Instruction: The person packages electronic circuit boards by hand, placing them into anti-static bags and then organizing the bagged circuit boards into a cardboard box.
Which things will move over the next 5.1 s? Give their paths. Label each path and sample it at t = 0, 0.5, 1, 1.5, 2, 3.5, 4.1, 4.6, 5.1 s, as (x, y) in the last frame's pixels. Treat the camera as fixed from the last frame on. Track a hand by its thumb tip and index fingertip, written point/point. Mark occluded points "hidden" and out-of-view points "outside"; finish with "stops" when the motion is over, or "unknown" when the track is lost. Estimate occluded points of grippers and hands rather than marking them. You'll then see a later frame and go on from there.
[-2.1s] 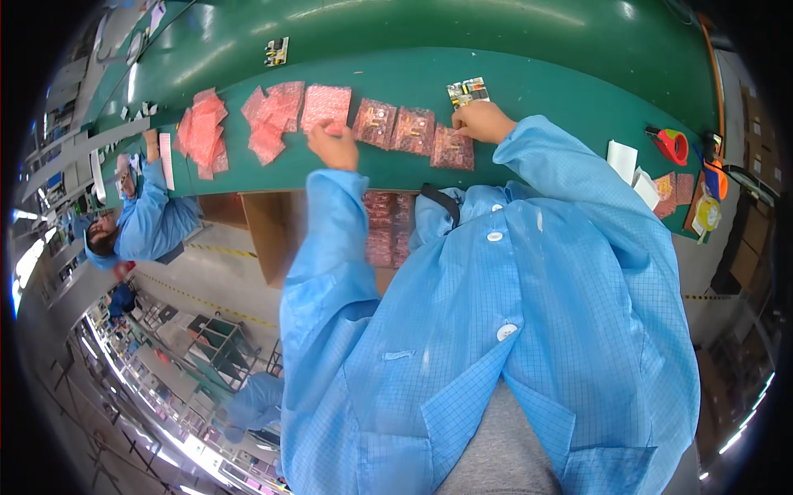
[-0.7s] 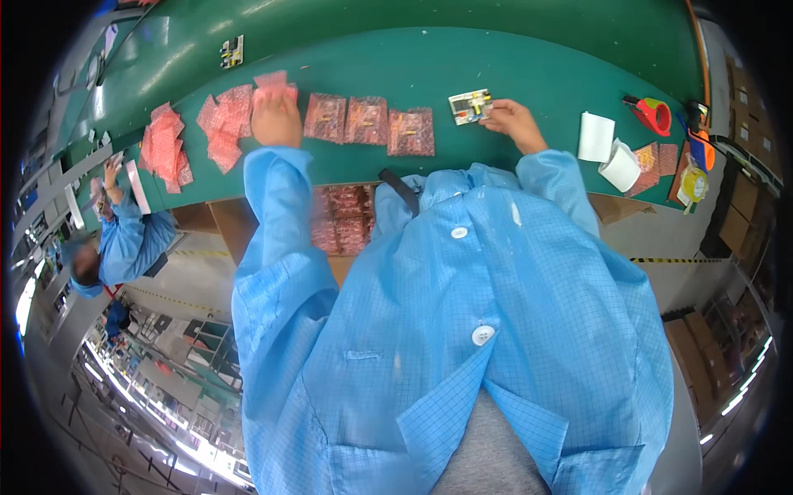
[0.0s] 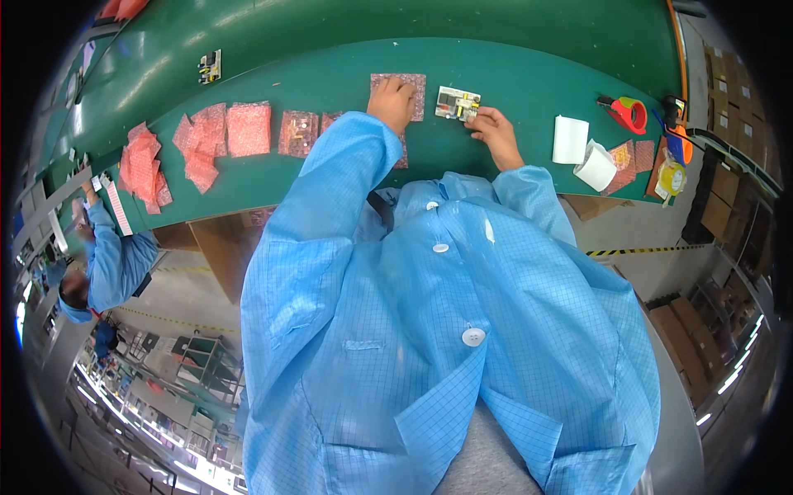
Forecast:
circuit board with yellow parts: (457, 104) (445, 86) (437, 94) (431, 95) (432, 93) (412, 92) (414, 101) (408, 106) (399, 119)
pink bubble bag: (398, 97) (397, 92) (400, 92) (397, 92) (400, 95) (386, 90) (390, 104) (397, 112) (390, 124)
left hand: (412, 99)/(414, 90) (409, 89)/(408, 87) (406, 92)/(407, 89) (404, 90)/(404, 86) (402, 93)/(403, 89) (390, 84)/(390, 81) (395, 91)/(395, 87) (400, 104)/(399, 102) (351, 97)/(348, 80)
right hand: (471, 117)/(474, 110) (456, 104)/(462, 94) (453, 103)/(456, 97) (448, 104)/(450, 99) (449, 100)/(449, 100) (420, 101)/(429, 91) (426, 106)/(432, 94) (423, 111)/(425, 98) (423, 121)/(423, 109)

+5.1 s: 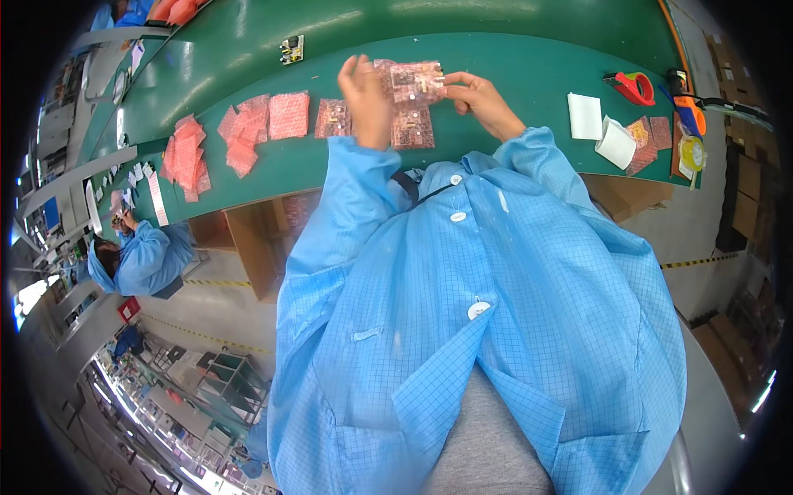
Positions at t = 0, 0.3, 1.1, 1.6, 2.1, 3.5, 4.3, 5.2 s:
circuit board with yellow parts: (418, 83) (398, 104) (403, 113) (460, 129) (454, 126) stops
pink bubble bag: (409, 84) (393, 108) (401, 115) (459, 129) (452, 122) stops
circuit board with yellow parts: (291, 49) (291, 49) (291, 49) (291, 49) (291, 49) (442, 46) (480, 67) (449, 64)
pink bubble bag: (289, 115) (289, 115) (289, 115) (289, 115) (287, 112) (399, 77) (416, 72) (412, 72)
left hand: (376, 69)/(374, 59) (409, 107)/(421, 97) (431, 118)/(438, 117) (377, 142)/(380, 141) (311, 119)/(293, 118) (428, 92)/(429, 81) (432, 88)/(430, 79) (427, 82)/(423, 79)
right hand: (441, 92)/(441, 86) (435, 105)/(428, 100) (433, 111)/(425, 110) (470, 121)/(461, 115) (419, 64)/(423, 55) (482, 94)/(472, 60) (492, 98)/(496, 88) (462, 95)/(466, 78)

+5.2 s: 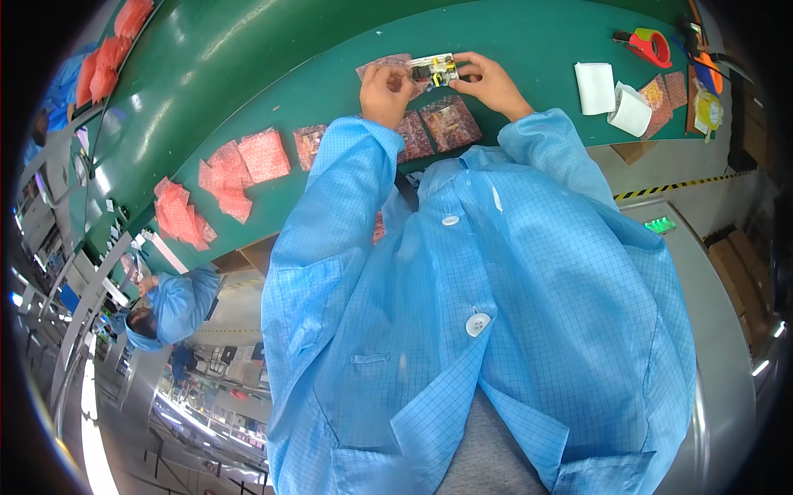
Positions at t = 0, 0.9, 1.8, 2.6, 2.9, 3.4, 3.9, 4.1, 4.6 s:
circuit board with yellow parts: (434, 71) (428, 72) (415, 72) (439, 125) (474, 115) (490, 111) stops
pink bubble bag: (388, 75) (395, 76) (403, 78) (429, 121) (470, 113) (490, 110) stops
left hand: (407, 77)/(402, 75) (406, 81)/(404, 76) (419, 84)/(414, 78) (433, 108)/(431, 95) (448, 126)/(444, 122) (362, 145)/(342, 144) (264, 140)/(252, 147) (283, 145)/(265, 154) (283, 171)/(275, 165)
right hand: (452, 83)/(452, 59) (441, 82)/(440, 61) (429, 82)/(438, 58) (457, 114)/(463, 112) (489, 105)/(499, 102) (489, 90)/(488, 82) (441, 26)/(445, 26) outside outside

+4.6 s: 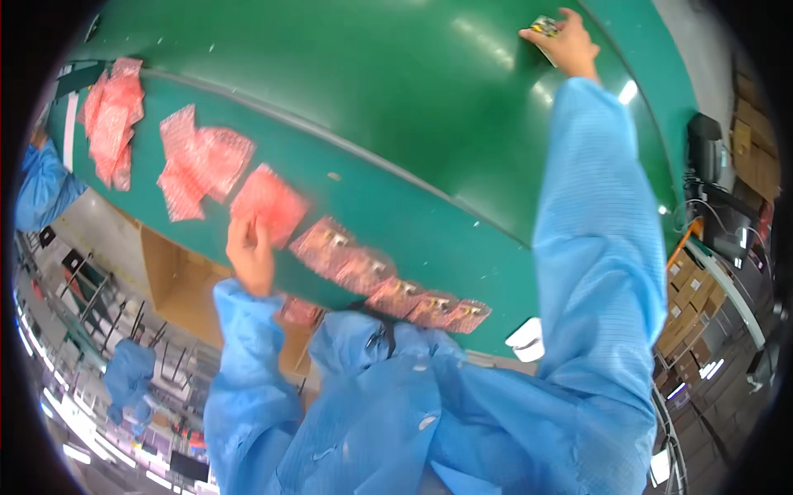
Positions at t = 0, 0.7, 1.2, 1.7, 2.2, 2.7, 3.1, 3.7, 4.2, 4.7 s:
circuit board with yellow parts: (545, 30) (495, 272) (473, 256) (476, 257) (463, 263) (467, 274) (465, 286) (459, 278) (454, 243) (451, 242)
pink bubble bag: (269, 204) (437, 250) (436, 244) (439, 247) (440, 254) (451, 262) (454, 282) (448, 295) (430, 246) (421, 226)
left hand: (269, 223)/(266, 210) (442, 269)/(446, 254) (441, 249)/(442, 246) (444, 250)/(443, 247) (444, 254)/(446, 249) (448, 260)/(447, 255) (449, 277)/(451, 274) (441, 286)/(450, 278) (425, 240)/(432, 233) (425, 230)/(424, 222)
right hand: (524, 35)/(558, 16) (513, 273)/(507, 269) (477, 268)/(484, 261) (473, 277)/(482, 264) (466, 281)/(477, 267) (471, 290)/(483, 276) (468, 303)/(481, 285) (461, 294)/(471, 278) (456, 257)/(467, 247) (455, 260)/(462, 248)

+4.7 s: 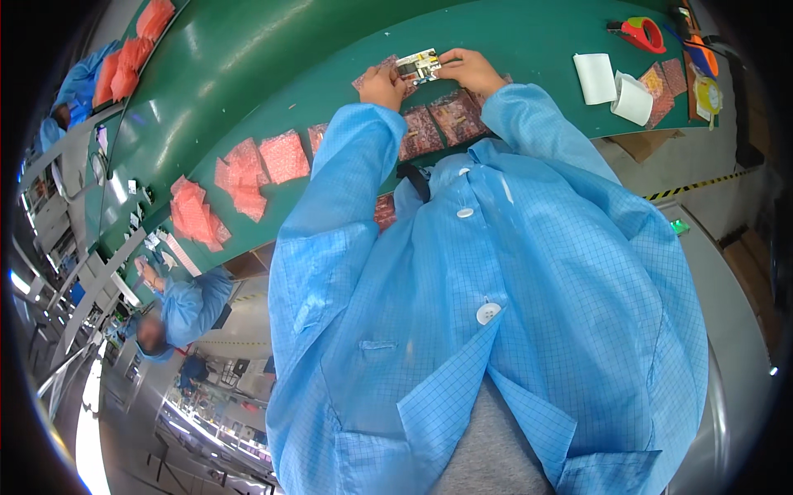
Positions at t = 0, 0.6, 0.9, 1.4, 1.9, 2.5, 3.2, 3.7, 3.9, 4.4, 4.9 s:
circuit board with yellow parts: (418, 67) (419, 62) (429, 49) (430, 69) (429, 77) (422, 87) (413, 99) (452, 118) (468, 128) (537, 79) (547, 87)
pink bubble bag: (383, 79) (385, 75) (384, 76) (388, 82) (399, 92) (403, 96) (409, 101) (451, 121) (468, 131) (537, 79) (547, 87)
left hand: (398, 80)/(391, 77) (391, 80)/(387, 75) (389, 76)/(384, 74) (401, 85)/(397, 82) (410, 101)/(407, 96) (421, 112)/(418, 106) (427, 111)/(423, 105) (443, 126)/(440, 117) (454, 134)/(455, 130) (426, 124)/(390, 126) (426, 132)/(394, 129)
right hand: (434, 73)/(438, 63) (439, 70)/(440, 56) (449, 65)/(455, 49) (449, 77)/(452, 61) (447, 87)/(447, 70) (440, 101)/(440, 84) (439, 105)/(434, 88) (457, 120)/(453, 102) (470, 127)/(468, 105) (527, 78)/(549, 59) (526, 90)/(560, 71)

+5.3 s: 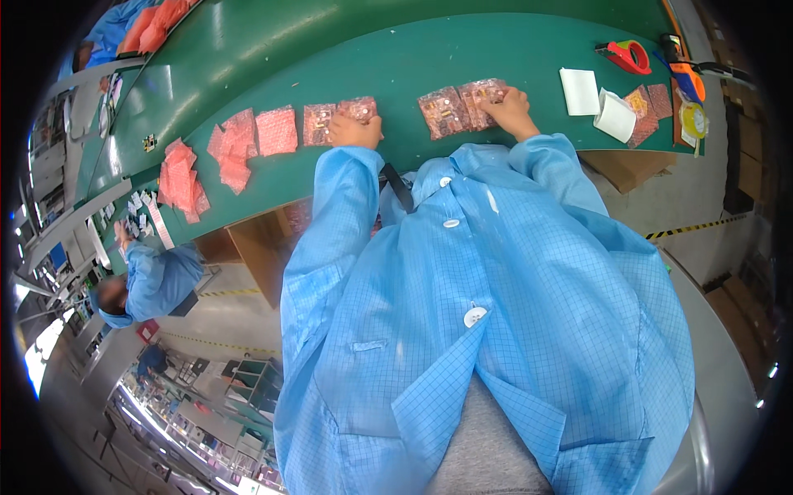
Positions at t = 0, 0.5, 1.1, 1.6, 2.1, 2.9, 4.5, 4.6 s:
circuit board with yellow parts: (444, 113) (444, 113) (429, 119) (395, 176) (412, 276) (332, 359) (315, 256) (316, 259)
pink bubble bag: (444, 113) (444, 113) (429, 119) (395, 176) (412, 276) (332, 359) (315, 256) (316, 259)
circuit board with yellow parts: (480, 108) (473, 107) (456, 116) (389, 189) (384, 341) (293, 409) (307, 254) (310, 256)
pink bubble bag: (480, 108) (472, 106) (454, 117) (362, 222) (371, 367) (286, 422) (305, 256) (308, 257)
circuit board with yellow parts: (488, 95) (479, 98) (468, 106) (455, 125) (446, 233) (332, 321) (315, 239) (316, 242)
pink bubble bag: (488, 95) (479, 98) (468, 106) (455, 125) (446, 233) (332, 321) (315, 239) (316, 242)
circuit board in pink bag: (359, 111) (386, 118) (411, 123) (368, 192) (389, 308) (321, 387) (313, 264) (315, 267)
circuit board in pink bag: (351, 119) (380, 121) (396, 127) (335, 223) (368, 338) (310, 409) (311, 272) (314, 275)
left hand: (372, 116)/(342, 113) (396, 132)/(365, 124) (421, 128)/(421, 115) (392, 196)/(381, 152) (427, 258)/(409, 252) (370, 346)/(334, 336) (328, 248)/(328, 258) (330, 246)/(322, 256)
right hand: (478, 106)/(507, 89) (472, 111)/(486, 96) (459, 111)/(449, 102) (440, 150)/(450, 107) (454, 268)/(415, 218) (365, 340)/(311, 317) (320, 243)/(315, 237) (275, 232)/(268, 233)

